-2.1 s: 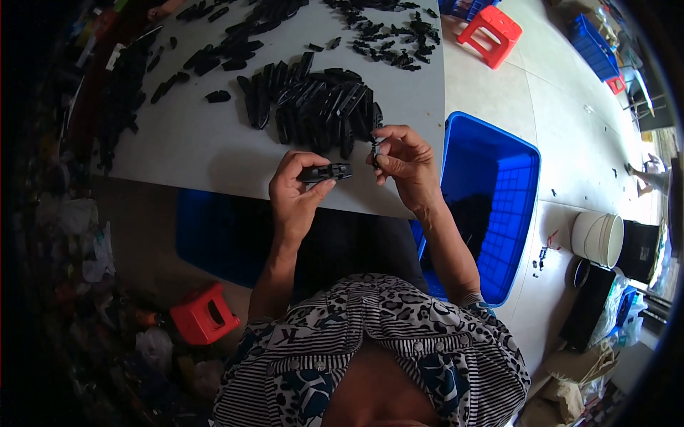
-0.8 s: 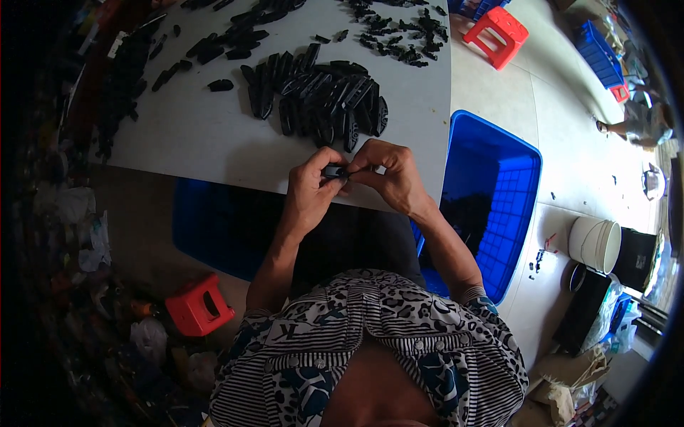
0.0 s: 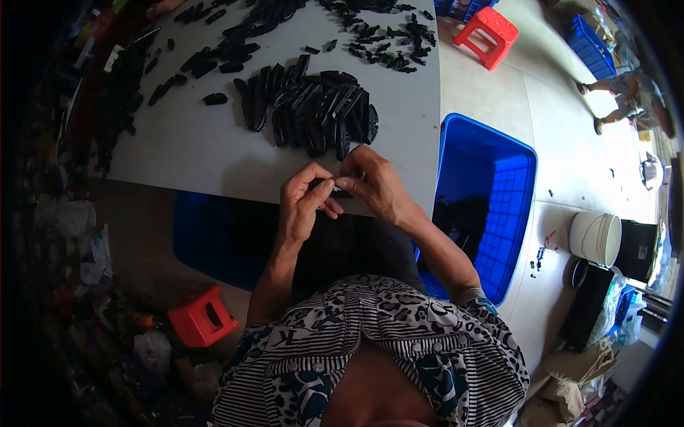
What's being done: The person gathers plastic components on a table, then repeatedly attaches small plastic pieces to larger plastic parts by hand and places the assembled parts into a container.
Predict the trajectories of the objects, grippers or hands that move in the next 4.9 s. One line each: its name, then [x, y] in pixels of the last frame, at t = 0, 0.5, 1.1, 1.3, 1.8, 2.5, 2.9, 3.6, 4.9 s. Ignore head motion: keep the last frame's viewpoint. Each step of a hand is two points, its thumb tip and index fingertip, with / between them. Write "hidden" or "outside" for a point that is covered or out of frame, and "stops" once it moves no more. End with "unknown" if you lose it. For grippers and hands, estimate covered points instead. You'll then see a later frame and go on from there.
long black plastic shell: [327, 188] [321, 187] [324, 192] [324, 194] [329, 202] [334, 198] [319, 199] hidden hidden
heap of small black plastic clips: [395, 45] [395, 45] [395, 45] [395, 45] [395, 45] [395, 45] [395, 45] [395, 45] [386, 138]
left hand: [332, 180]/[336, 185] [329, 184]/[333, 182] [337, 188]/[337, 187] [337, 190]/[337, 193] [340, 198]/[339, 201] [334, 192]/[338, 194] [327, 196]/[325, 194] [277, 220]/[279, 216] [345, 165]/[342, 138]
right hand: [339, 185]/[345, 177] [343, 194]/[347, 183] [344, 195]/[345, 184] [344, 199]/[344, 189] [349, 202]/[348, 196] [352, 200]/[349, 195] [339, 204]/[339, 192] [416, 65]/[423, 50] [389, 139]/[387, 119]

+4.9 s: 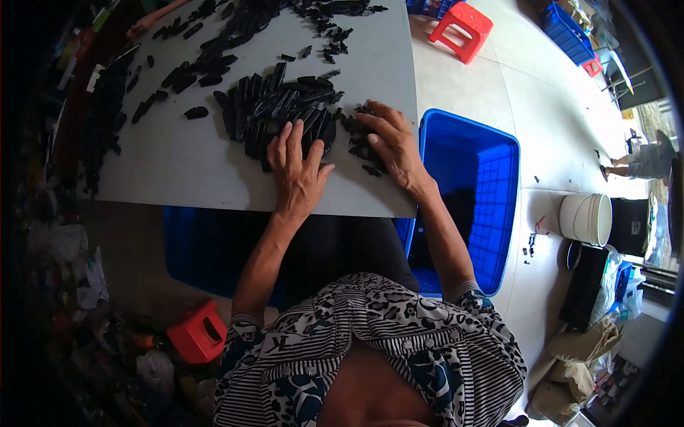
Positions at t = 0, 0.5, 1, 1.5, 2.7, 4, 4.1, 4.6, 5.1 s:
long black plastic shell: hidden hidden hidden [315, 158] [323, 192] [314, 218] [311, 222] hidden hidden
small black plastic clip: hidden [364, 171] [364, 175] [355, 170] [337, 187] hidden hidden hidden hidden
left hand: [328, 169]/[323, 143] [329, 156]/[323, 140] [331, 148]/[325, 134] [316, 163]/[305, 159] [331, 206]/[330, 170] [314, 221]/[312, 219] [310, 226]/[308, 225] [281, 205]/[272, 196] [292, 177]/[278, 158]
right hand: [368, 140]/[365, 121] [370, 181]/[374, 172] [365, 183]/[367, 169] [365, 165]/[361, 163] [342, 186]/[340, 181] [322, 225]/[325, 213] [320, 230]/[324, 216] [370, 149]/[380, 148] [363, 145]/[367, 143]

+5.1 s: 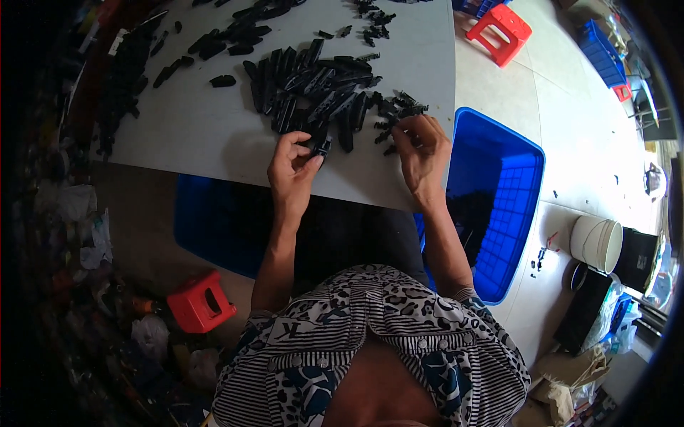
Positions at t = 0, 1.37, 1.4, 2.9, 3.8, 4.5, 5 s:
long black plastic shell: [318, 148] [328, 169] [328, 169] hidden hidden hidden hidden
small black plastic clip: [414, 138] [345, 167] [345, 167] hidden hidden hidden hidden
long black plastic shell: hidden hidden hidden [345, 130] [332, 155] [336, 157] [344, 167]
left hand: [321, 157]/[308, 136] [338, 177]/[343, 161] [338, 177]/[342, 161] [340, 159]/[332, 140] [317, 149]/[340, 145] [321, 150]/[338, 145] [332, 153]/[345, 150]
right hand: [398, 134]/[403, 133] [354, 168]/[357, 161] [354, 169]/[357, 162] [386, 163]/[386, 157] [374, 167]/[377, 165] [364, 171]/[366, 169] [364, 173]/[366, 171]

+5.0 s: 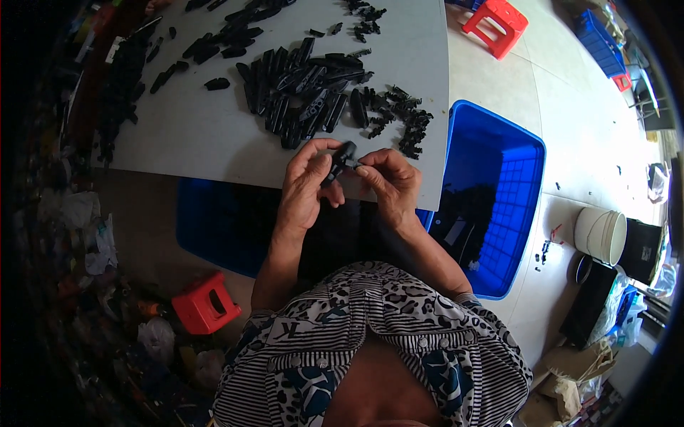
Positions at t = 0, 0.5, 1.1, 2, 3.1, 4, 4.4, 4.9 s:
long black plastic shell: [338, 163] [338, 172] [327, 186] hidden hidden hidden hidden hidden
long black plastic shell: [359, 108] [359, 108] [359, 108] [357, 106] [356, 116] [367, 153] [367, 167] [359, 177]
small black plastic clip: hidden hidden hidden [367, 142] [379, 138] [385, 149] [377, 170] [355, 184]
left hand: [326, 150]/[340, 146] [323, 150]/[341, 162] [337, 184]/[337, 181] [336, 130]/[350, 112] [352, 127]/[346, 113] [358, 157]/[349, 156] [369, 178]/[367, 146] [342, 163]/[354, 160]
right hand: [358, 169]/[361, 167] [351, 180]/[356, 171] [344, 195]/[347, 181] [364, 166]/[363, 155] [388, 146]/[391, 140] [388, 158]/[392, 149] [378, 178]/[382, 170] [366, 190]/[368, 180]

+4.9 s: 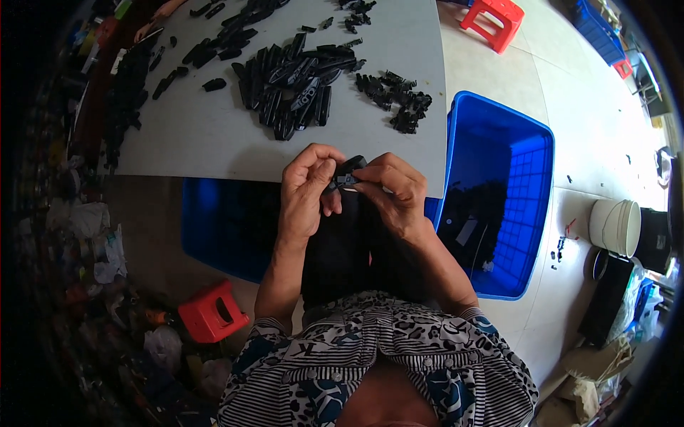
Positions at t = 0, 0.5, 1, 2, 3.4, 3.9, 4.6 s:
long black plastic shell: [346, 171] [343, 182] [318, 207] hidden hidden hidden hidden
long black plastic shell: [323, 106] [323, 106] [323, 106] [330, 97] [354, 149] [350, 159] [343, 169]
small black plastic clip: hidden hidden hidden [386, 126] [369, 151] [365, 169] hidden
left hand: [330, 158]/[344, 154] [339, 175]/[349, 177] [322, 208]/[319, 204] [333, 117]/[324, 110] [350, 147]/[352, 130] [360, 174]/[355, 157] [341, 175]/[346, 170]
right hand: [359, 187]/[360, 175] [366, 193]/[367, 183] [332, 215]/[339, 199] [399, 136]/[401, 130] [379, 155]/[379, 153] [368, 168]/[376, 166] [358, 182]/[364, 170]

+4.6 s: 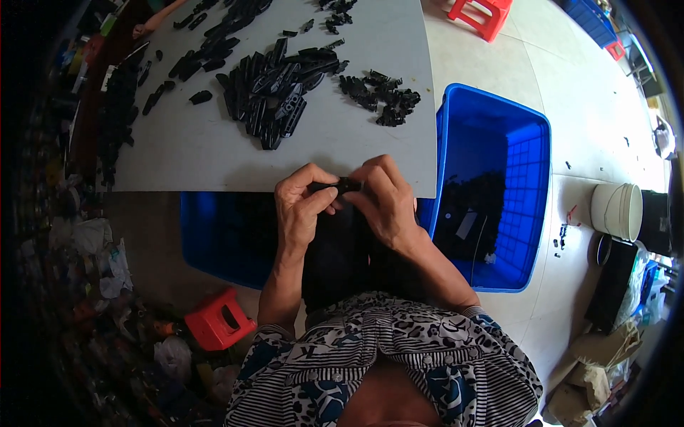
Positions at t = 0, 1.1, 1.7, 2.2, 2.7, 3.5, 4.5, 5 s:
long black plastic shell: hidden [291, 99] [280, 101] [313, 144] [333, 157] [325, 172] [310, 207] hidden
small black plastic clip: hidden hidden hidden [339, 150] [343, 161] [340, 173] hidden hidden
left hand: [333, 189]/[338, 182] [270, 140]/[262, 128] [290, 106]/[279, 99] [314, 146]/[312, 144] [320, 158]/[320, 141] [336, 180]/[332, 166] [303, 208]/[308, 204] [270, 184]/[266, 176]
right hand: [351, 194]/[356, 182] [400, 73]/[399, 68] [375, 80]/[379, 73] [348, 159]/[354, 149] [353, 167]/[358, 159] [351, 181]/[356, 172] [323, 215]/[327, 196] [363, 77]/[367, 73]

